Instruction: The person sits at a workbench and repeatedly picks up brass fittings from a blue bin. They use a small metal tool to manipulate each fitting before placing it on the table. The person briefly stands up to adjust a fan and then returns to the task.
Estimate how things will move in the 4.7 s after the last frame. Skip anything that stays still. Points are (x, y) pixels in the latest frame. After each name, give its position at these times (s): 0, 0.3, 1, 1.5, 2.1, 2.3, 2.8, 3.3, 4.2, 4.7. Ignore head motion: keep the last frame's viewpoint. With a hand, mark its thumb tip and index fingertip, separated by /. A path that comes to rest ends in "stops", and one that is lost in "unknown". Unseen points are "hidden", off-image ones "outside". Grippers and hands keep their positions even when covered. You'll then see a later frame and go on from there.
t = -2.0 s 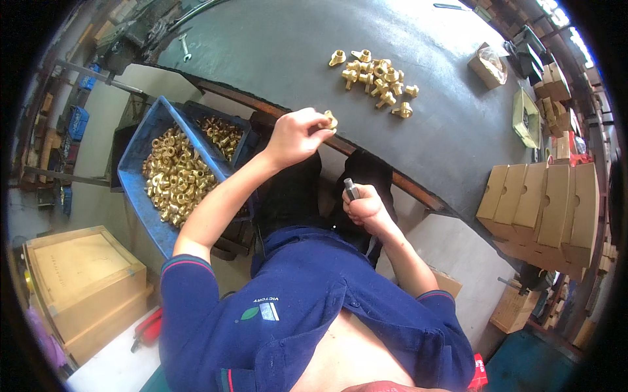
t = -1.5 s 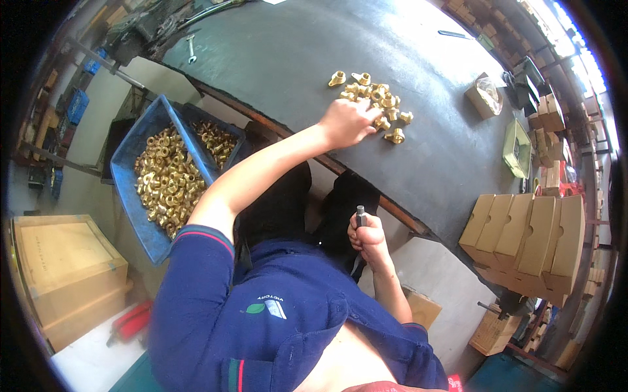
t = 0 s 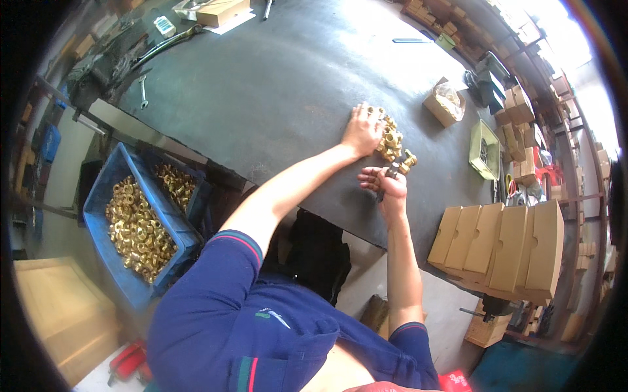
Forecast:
small steel hex tool: (388, 179) (401, 164) (303, 256) (287, 264) (264, 259) (265, 254) (276, 255) (314, 258) (294, 253) (274, 255)
pile of brass fittings: (391, 140) (405, 139) (399, 144) stops
brass fitting: hidden hidden hidden hidden (188, 209) (253, 239) (269, 236) (375, 166) hidden hidden
left hand: (385, 123)/(378, 110) (405, 138)/(405, 123) (133, 191)/(131, 185) (136, 182)/(135, 180) (184, 210)/(190, 207) (249, 241)/(253, 238) (264, 241)/(268, 237) (380, 165)/(370, 162) (153, 187)/(147, 184) (135, 192)/(144, 191)
right hand: (380, 172)/(369, 169) (390, 161)/(384, 156) (300, 258)/(303, 259) (284, 269)/(282, 261) (265, 274)/(261, 265) (268, 271)/(271, 260) (278, 269)/(277, 266) (311, 270)/(312, 264) (295, 267)/(294, 260) (276, 270)/(274, 267)

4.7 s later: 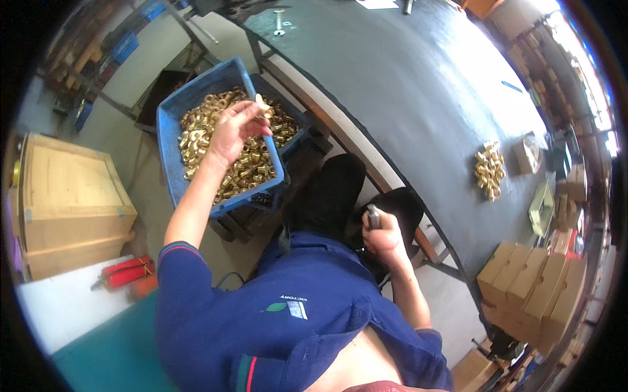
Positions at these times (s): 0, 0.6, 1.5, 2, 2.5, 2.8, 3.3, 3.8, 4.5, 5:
small steel hex tool: (373, 218) (374, 221) (422, 248) (408, 237) (390, 222) (388, 226) (365, 215) (377, 222) (424, 243) (412, 237)
brass fitting: (264, 107) (377, 203) (496, 159) hidden hidden hidden hidden hidden hidden hidden
brass fitting: hidden hidden hidden hidden hidden hidden (351, 183) (379, 205) (494, 145) hidden
left hand: (254, 104)/(264, 107) (376, 207)/(371, 207) (500, 174)/(499, 160) (268, 99)/(273, 87) (240, 117)/(239, 114) (239, 115)/(235, 115) (347, 180)/(347, 182) (374, 212)/(372, 209) (492, 166)/(492, 154) (390, 121)/(393, 109)
right hand: (368, 232)/(369, 229) (370, 239)/(368, 235) (415, 255)/(416, 251) (409, 237)/(403, 241) (384, 233)/(386, 228) (383, 240)/(384, 234) (361, 231)/(365, 226) (371, 236)/(366, 231) (428, 250)/(415, 249) (418, 241)/(407, 240)

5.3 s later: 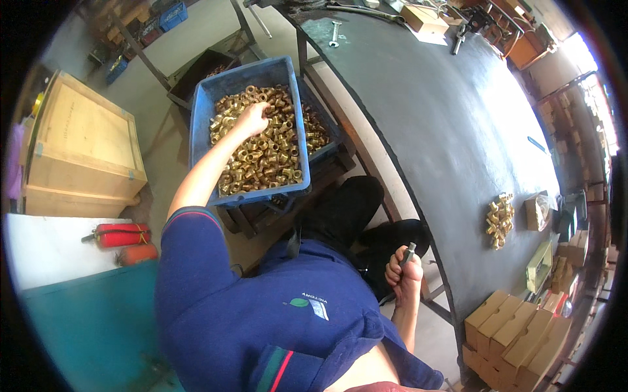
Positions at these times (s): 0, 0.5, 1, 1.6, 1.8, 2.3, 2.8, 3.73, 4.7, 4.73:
small steel hex tool: (408, 255) (397, 256) (398, 255) (376, 233) (384, 228) (388, 233) (389, 244) (501, 259) (507, 261) (507, 261)
brass fitting: hidden hidden (278, 119) (368, 169) (388, 210) (392, 219) (394, 232) hidden hidden hidden
left hand: (262, 118)/(267, 106) (277, 124)/(272, 112) (278, 128)/(275, 119) (367, 156)/(371, 163) (393, 205)/(388, 206) (394, 218)/(388, 219) (395, 230)/(391, 232) (482, 189)/(481, 185) (388, 160)/(388, 156) (366, 155)/(366, 152)
right hand: (408, 258)/(402, 260) (391, 263)/(391, 261) (390, 266)/(393, 261) (366, 245)/(370, 243) (374, 243)/(379, 241) (376, 246)/(380, 246) (377, 251)/(375, 247) (488, 265)/(510, 256) (485, 274)/(498, 265) (480, 271)/(491, 263)

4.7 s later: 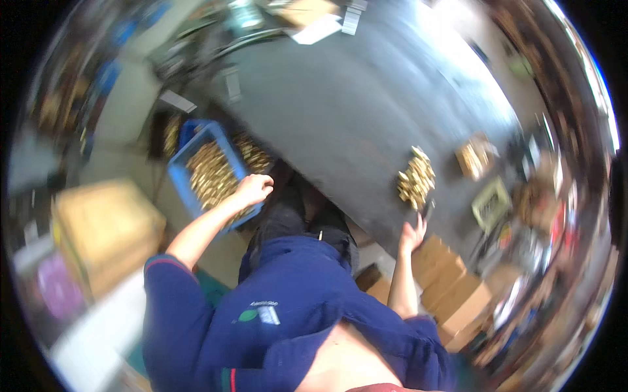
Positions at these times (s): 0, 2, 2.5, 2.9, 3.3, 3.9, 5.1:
dark red wooden chair: hidden (306, 314) (290, 333) hidden hidden hidden hidden
left hand: (268, 189)/(269, 183) (316, 342)/(316, 344) (285, 342)/(283, 341) (164, 311)/(171, 310) (157, 274)/(158, 270) (62, 220)/(62, 209) (59, 144)/(61, 142)
right hand: (405, 222)/(415, 213) (302, 186)/(300, 185) (260, 220)/(264, 223) (207, 229)/(208, 228) (182, 219)/(182, 222) (89, 191)/(82, 187) (66, 114)/(69, 110)

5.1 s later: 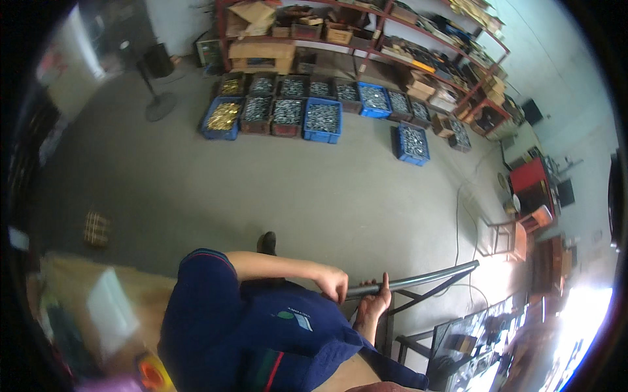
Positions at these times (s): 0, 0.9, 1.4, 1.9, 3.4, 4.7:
metal pedestal fan: (126, 46) (126, 46) (126, 46) (126, 46) (129, 47) (137, 40)
left hand: (336, 299)/(342, 303) (209, 141)/(215, 136) (134, 159)/(136, 162) (106, 132)/(107, 131) (137, 58)/(140, 59) (148, 53)/(150, 54)
right hand: (388, 285)/(387, 274) (276, 113)/(273, 107) (145, 130)/(139, 135) (186, 127)/(186, 126) (113, 125)/(115, 125) (97, 150)/(98, 151)

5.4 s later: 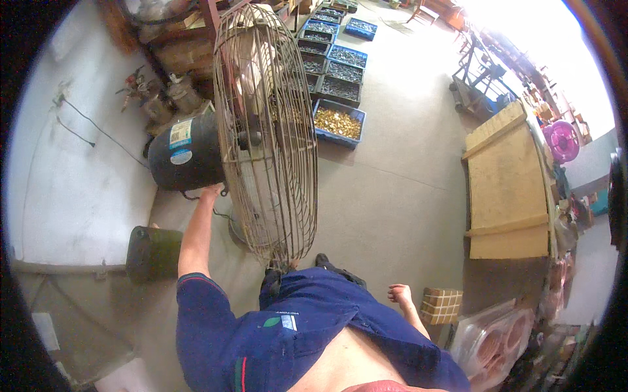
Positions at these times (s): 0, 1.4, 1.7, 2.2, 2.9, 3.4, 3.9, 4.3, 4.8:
metal pedestal fan: (245, 142) (212, 154) (212, 154) hidden hidden hidden hidden hidden hidden
left hand: (212, 176)/(216, 175) (227, 245)/(228, 243) (286, 268)/(287, 265) (389, 164)/(390, 167) (427, 101)/(426, 104) (490, 81)/(491, 82) (498, 71)/(500, 72) (488, 74)/(488, 76) (504, 96)/(504, 97)
right hand: (391, 290)/(389, 287) (396, 271)/(394, 269) (420, 257)/(416, 256) (439, 231)/(436, 230) (474, 152)/(474, 152) (480, 106)/(478, 106) (493, 107)/(492, 107) (502, 135)/(501, 134) (511, 141)/(510, 140)

